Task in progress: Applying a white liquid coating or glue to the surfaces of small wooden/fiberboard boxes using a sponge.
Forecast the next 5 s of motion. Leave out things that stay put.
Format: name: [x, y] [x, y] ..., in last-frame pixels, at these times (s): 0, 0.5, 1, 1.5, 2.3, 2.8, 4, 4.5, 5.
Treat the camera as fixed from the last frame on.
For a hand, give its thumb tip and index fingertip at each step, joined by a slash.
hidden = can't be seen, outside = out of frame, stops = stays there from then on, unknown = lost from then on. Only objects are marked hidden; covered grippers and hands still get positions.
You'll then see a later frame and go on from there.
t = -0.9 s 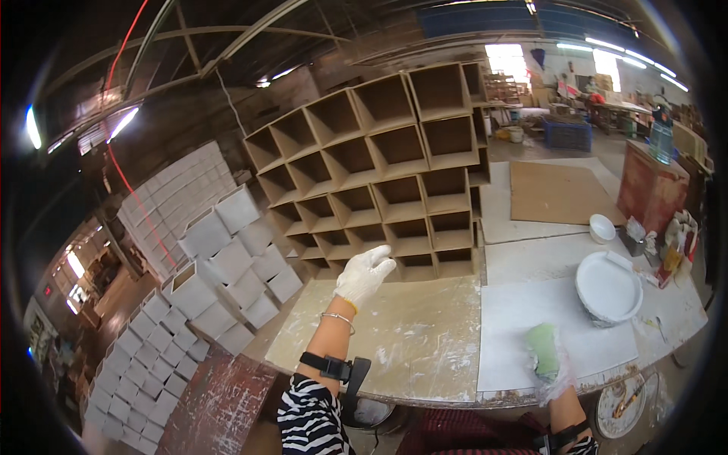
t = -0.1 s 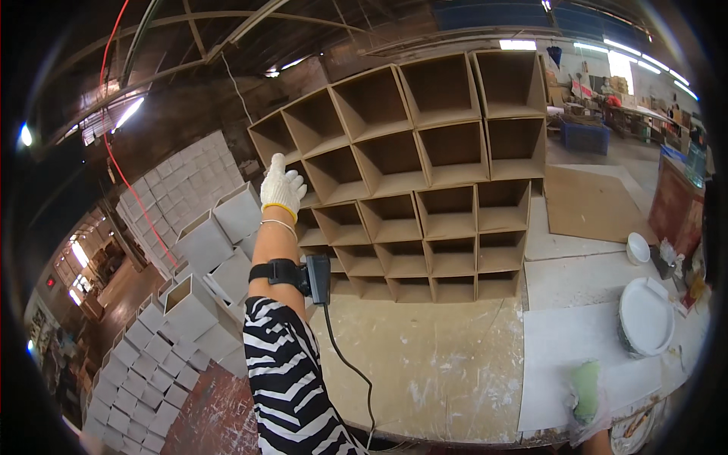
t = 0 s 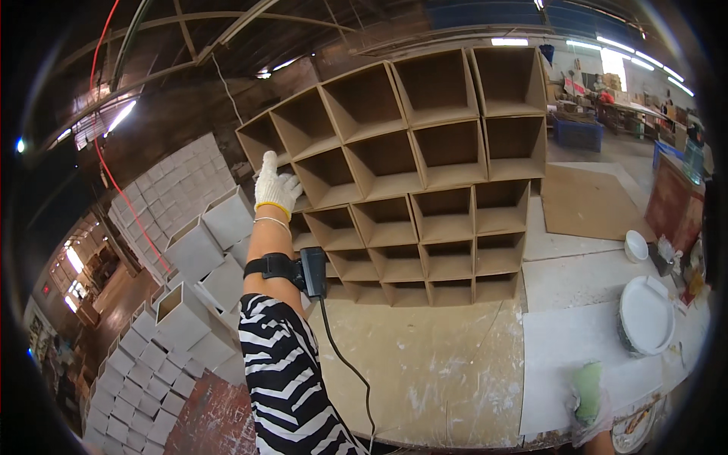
brown fiberboard box pair: [268, 160] [258, 136] [218, 187] [565, 292] [549, 251] [554, 270] stops
brown fiberboard box pair: [303, 235] [303, 235] [303, 235] [303, 235] [303, 235] [303, 235] [261, 179] [280, 232] [577, 187]
green sponge: [588, 389] [588, 397] [577, 390] [568, 390] [574, 397] [584, 393] [585, 393] [566, 390] [558, 392]
left hand: [263, 154]/[285, 166] [268, 137]/[263, 136] [204, 215]/[195, 191] [526, 309]/[532, 296] [552, 258]/[539, 266] [343, 277]/[349, 277] [263, 194]/[270, 195] [250, 265]/[259, 249] [578, 194]/[577, 191]
right hand: [572, 398]/[579, 385] [578, 405]/[581, 397] [574, 394]/[575, 377] [569, 392]/[567, 379] [565, 402]/[568, 382] [584, 389]/[578, 381] [582, 397]/[586, 379] [576, 385]/[567, 374] [564, 388]/[558, 375]

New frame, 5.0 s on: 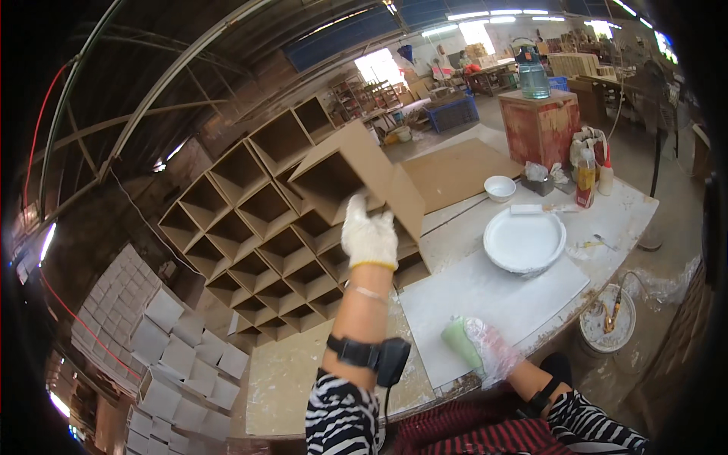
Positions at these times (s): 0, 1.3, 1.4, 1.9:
green sponge: [462, 342] [472, 342] [480, 337] [495, 331]
left hand: [358, 194]/[362, 191] [314, 280]/[314, 270] [300, 292]/[302, 283] [251, 327]/[257, 332]
right hand: [464, 337]/[454, 329] [470, 325]/[458, 327] [475, 323]/[462, 326] [484, 342]/[487, 328]

